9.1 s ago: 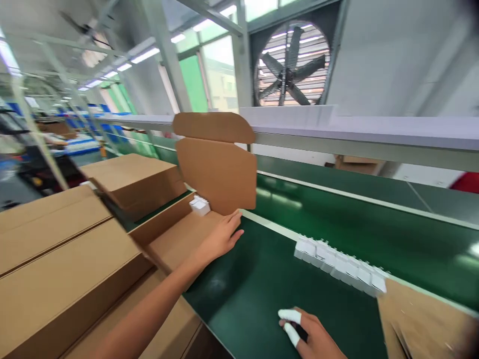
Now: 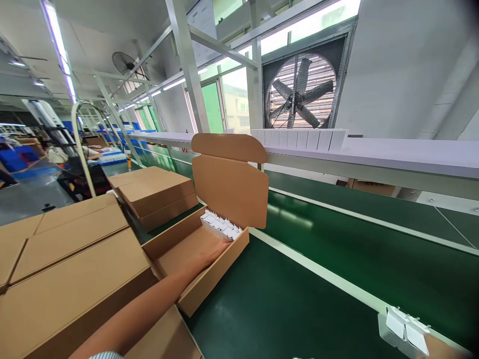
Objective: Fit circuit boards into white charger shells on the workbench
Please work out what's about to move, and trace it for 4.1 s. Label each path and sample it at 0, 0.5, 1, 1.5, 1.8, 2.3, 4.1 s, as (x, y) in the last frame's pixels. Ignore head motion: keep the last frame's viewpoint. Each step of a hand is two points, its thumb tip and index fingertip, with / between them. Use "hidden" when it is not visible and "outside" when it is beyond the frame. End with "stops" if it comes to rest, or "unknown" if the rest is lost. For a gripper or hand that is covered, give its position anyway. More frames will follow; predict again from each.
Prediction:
pair of white chargers: (407, 330) (407, 330) (407, 330) (407, 330) (416, 335) (398, 328) (200, 225)

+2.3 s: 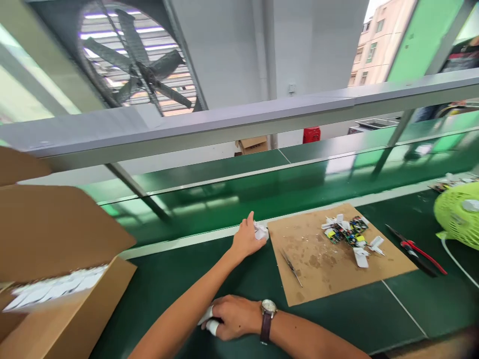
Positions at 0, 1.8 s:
pair of white chargers: (260, 231) (15, 318)
left hand: (265, 240)/(255, 213) (37, 321)/(21, 328)

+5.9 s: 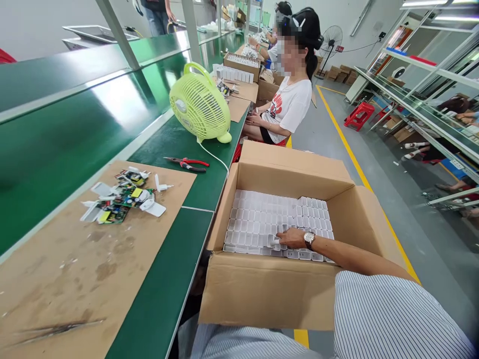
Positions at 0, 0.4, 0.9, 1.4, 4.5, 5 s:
bunch of empty white charger shells: (276, 238) (273, 226) (127, 281) hidden hidden hidden
right hand: (286, 241)/(278, 245) (288, 231)/(277, 229) (160, 265)/(104, 303) unknown

